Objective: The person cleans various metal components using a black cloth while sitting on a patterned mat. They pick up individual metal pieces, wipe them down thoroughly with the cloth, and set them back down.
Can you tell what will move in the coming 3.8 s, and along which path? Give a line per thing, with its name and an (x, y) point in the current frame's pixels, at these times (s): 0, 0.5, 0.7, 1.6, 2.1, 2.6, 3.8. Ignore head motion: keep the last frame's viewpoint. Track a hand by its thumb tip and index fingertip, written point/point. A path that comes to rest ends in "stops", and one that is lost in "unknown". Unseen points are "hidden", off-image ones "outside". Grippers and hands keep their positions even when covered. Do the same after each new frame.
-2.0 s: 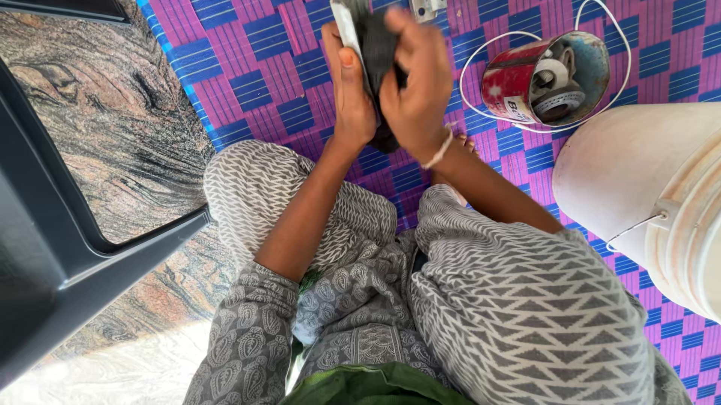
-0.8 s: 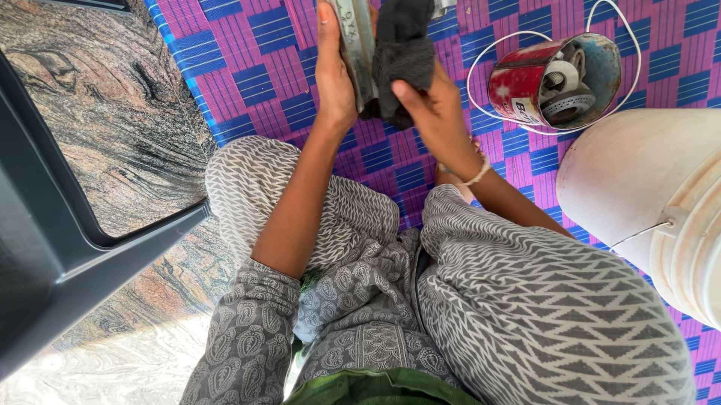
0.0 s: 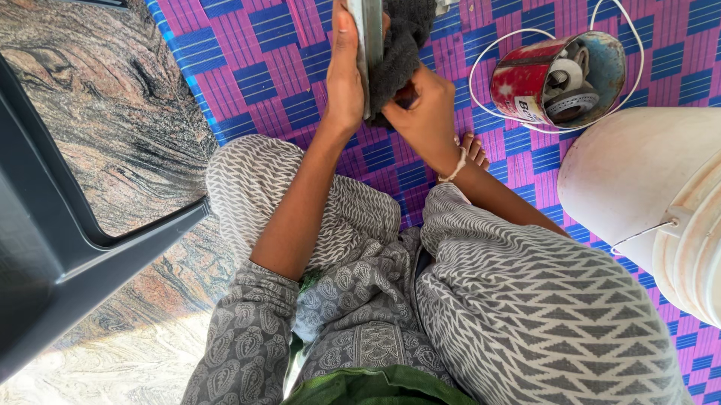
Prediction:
black cloth: (399, 54) (388, 60) (386, 66) (390, 74) (396, 84) (392, 83) (402, 101)
grey metal channel bracket: (370, 47) (355, 45) (356, 46) (367, 45) (373, 50) (341, 42) (333, 43)
left hand: (338, 28)/outside (326, 32)/(353, 3) (325, 29)/(370, 20) (353, 42)/(377, 28) (360, 43)/(364, 14) (298, 16)/(348, 20) (258, 22)/(336, 24)
right hand: (376, 88)/(387, 67) (375, 82)/(392, 49) (378, 81)/(398, 47) (392, 38)/(401, 16) (394, 22)/(409, 6) (415, 118)/(433, 80) (378, 128)/(374, 90)

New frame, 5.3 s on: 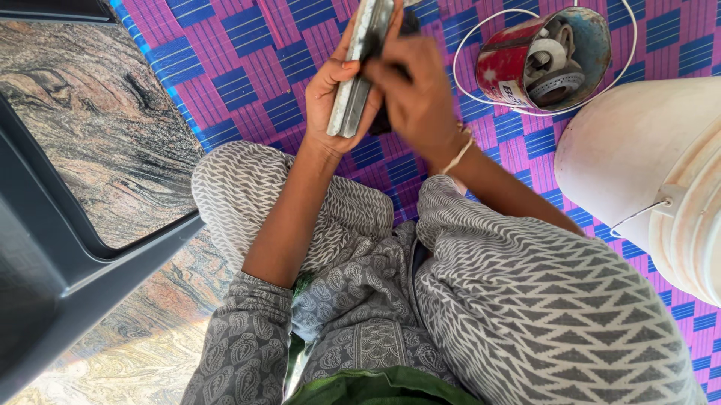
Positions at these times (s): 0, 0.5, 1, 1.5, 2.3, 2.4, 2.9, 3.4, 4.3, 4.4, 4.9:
black cloth: (385, 96) (385, 96) (385, 96) (385, 96) (385, 96) (391, 110) (510, 30) (320, 129) (374, 51) (383, 75) (430, 65)
grey metal channel bracket: (360, 62) (362, 62) (360, 65) (359, 66) (354, 52) (348, 49) (343, 54) (361, 37) (377, 112) (379, 112) (365, 64)
dark sandpaper piece: (377, 58) (378, 51) (386, 18) (383, 21) (346, 158) hidden hidden hidden hidden hidden hidden
left hand: (354, 68)/outside (356, 62)/(375, 3) (359, 67)/(374, 6) (357, 70)/(370, 5) (338, 45)/outside (329, 37)/outside (343, 25)/outside (336, 23)/outside (374, 61)/(398, 61) (378, 57)/(407, 62) (383, 51)/(378, 16)
right hand: (388, 75)/(375, 60) (396, 71)/(379, 53) (395, 54)/(380, 34) (390, 62)/(377, 42) (380, 161)/(362, 154) (413, 143)/(393, 125) (649, 24)/outside (350, 141)/(341, 99) (375, 48)/(360, 35) (392, 13)/(382, 27) (467, 14)/outside

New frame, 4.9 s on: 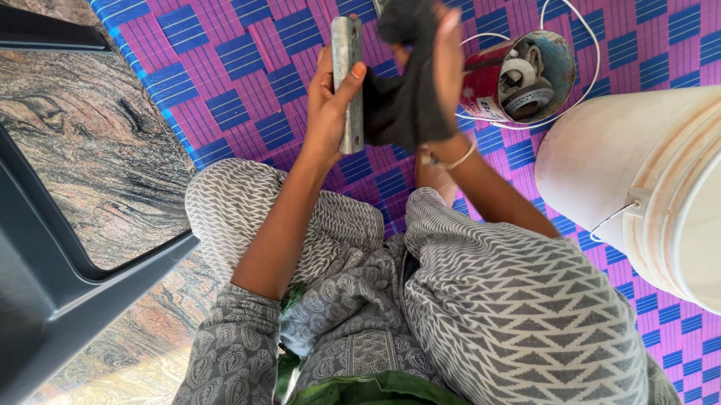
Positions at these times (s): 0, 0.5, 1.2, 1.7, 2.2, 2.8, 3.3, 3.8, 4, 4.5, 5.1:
black cloth: (408, 84) (388, 103) (561, 22) (583, 9) (500, 66) (394, 102) (378, 86) (363, 101) (370, 71) (351, 70) (358, 73)
grey metal channel bracket: (348, 84) (368, 77) hidden hidden hidden hidden hidden hidden hidden hidden hidden
grey metal channel bracket: hidden hidden (397, 2) (397, 2) (402, 7) (379, 28) (344, 54) (348, 72) (355, 82) (340, 81) (334, 81)
left hand: (364, 72)/(358, 41) (355, 63)/(360, 53) (323, 32)/(333, 20) (336, 36)/(346, 26) (337, 43)/(346, 33) (342, 37)/(340, 31) (320, 39)/(361, 31) (338, 54)/(342, 24) (339, 58)/(350, 29) (328, 54)/(329, 18) (316, 51)/(323, 21)
right hand: (439, 37)/(414, 25) (400, 44)/(377, 53) (428, 148)/(434, 144) (430, 144)/(438, 139) (382, 44)/(404, 36) (396, 62)/(392, 70) (392, 80)/(391, 56) (361, 84)/(364, 59) (366, 68)/(369, 44) (357, 69)/(355, 45) (353, 102)/(347, 80)

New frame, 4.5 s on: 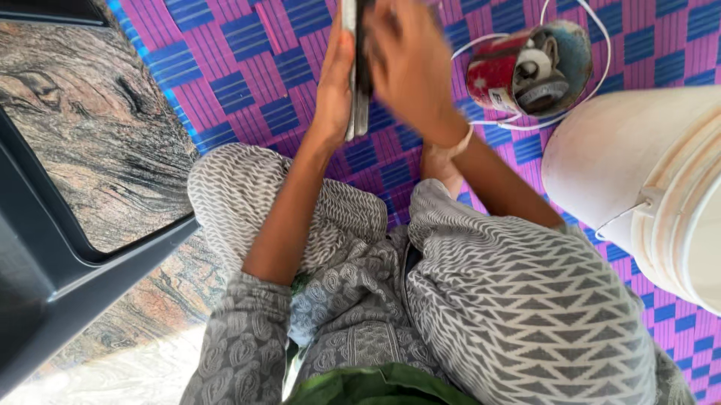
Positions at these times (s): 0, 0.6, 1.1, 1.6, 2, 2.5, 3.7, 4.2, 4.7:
black cloth: (366, 56) (372, 60) (373, 56) (362, 63) (368, 116) (358, 130) (386, 48) (394, 54) (475, 30)
grey metal channel bracket: (355, 68) (349, 67) (358, 70) (351, 74) (359, 56) (352, 59) (367, 69) (373, 70) (363, 68)
left hand: (342, 38)/(344, 1) (330, 35)/(338, 4) (333, 33)/(372, 32) (324, 36)/(365, 28) (330, 19)/(382, 35) (323, 27)/(371, 28) (353, 44)/(352, 4) (362, 49)/(365, 5) (338, 42)/(380, 26)
right hand: (372, 55)/(371, 30) (367, 90)/(361, 67) (367, 51)/(370, 18) (354, 38)/(364, 19) (365, 104)/(370, 86) (363, 116)/(363, 95) (385, 27)/(390, 6) (399, 36)/(390, 10) outside

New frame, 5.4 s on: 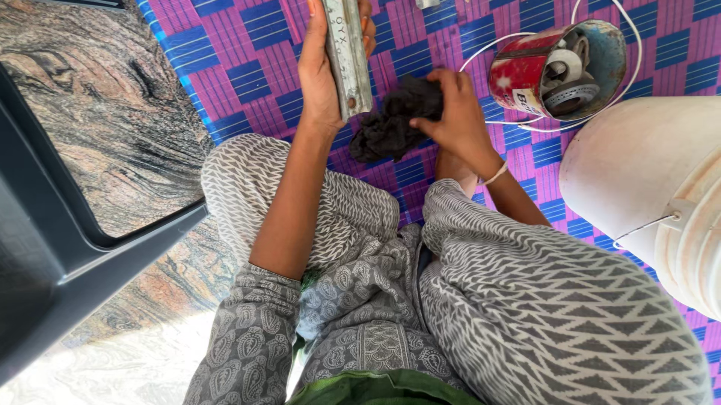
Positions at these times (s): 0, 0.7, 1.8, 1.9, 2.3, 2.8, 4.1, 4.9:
black cloth: (392, 121) (428, 76) stops
grey metal channel bracket: (348, 51) (365, 57) (371, 63) (375, 63) (364, 74) (345, 52) (365, 61) (363, 55)
dark sandpaper piece: hidden (413, 35) (431, 26) (425, 26) (392, 25) (369, 68) (349, 70) (350, 78)
left hand: (310, 9)/(359, 20) (336, 15)/outside (354, 26)/(391, 32) (356, 26)/(391, 33) (340, 24)/(362, 4) (319, 7)/(353, 26) (362, 35)/(387, 15) (347, 33)/(391, 19)
right hand: (415, 123)/(439, 74) (416, 80)/(434, 51) outside unknown

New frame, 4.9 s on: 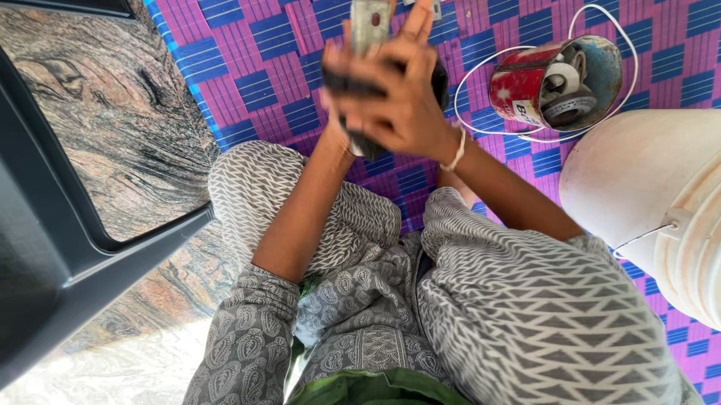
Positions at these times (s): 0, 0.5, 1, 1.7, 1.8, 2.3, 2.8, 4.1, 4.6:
black cloth: (433, 83) hidden hidden (449, 113) (465, 119) (407, 91) (377, 82) (432, 77) (454, 70)
grey metal channel bracket: (367, 62) (392, 90) (446, 70) (359, 50) (358, 54) (383, 96) (352, 26) (401, 95) (424, 82)
dark sandpaper piece: (355, 84) (416, 79) (470, 63) hidden hidden hidden hidden hidden hidden
left hand: (352, 41)/(395, 27) (382, 61)/(403, 50) (397, 60)/(423, 59) (332, 22)/(375, 15) (327, 17)/(380, 17) (371, 58)/(396, 47) (309, 39)/(366, 5) (440, 128)/(406, 24) (438, 118)/(408, 31)
right hand: (354, 119)/(333, 95) (423, 11)/(429, 10) outside/(518, 10) (435, 92)/(454, 91) (439, 100)/(463, 97) (395, 55)/(384, 21) (359, 114)/(349, 84) (395, 82)/(414, 45) (479, 11)/(460, 23)

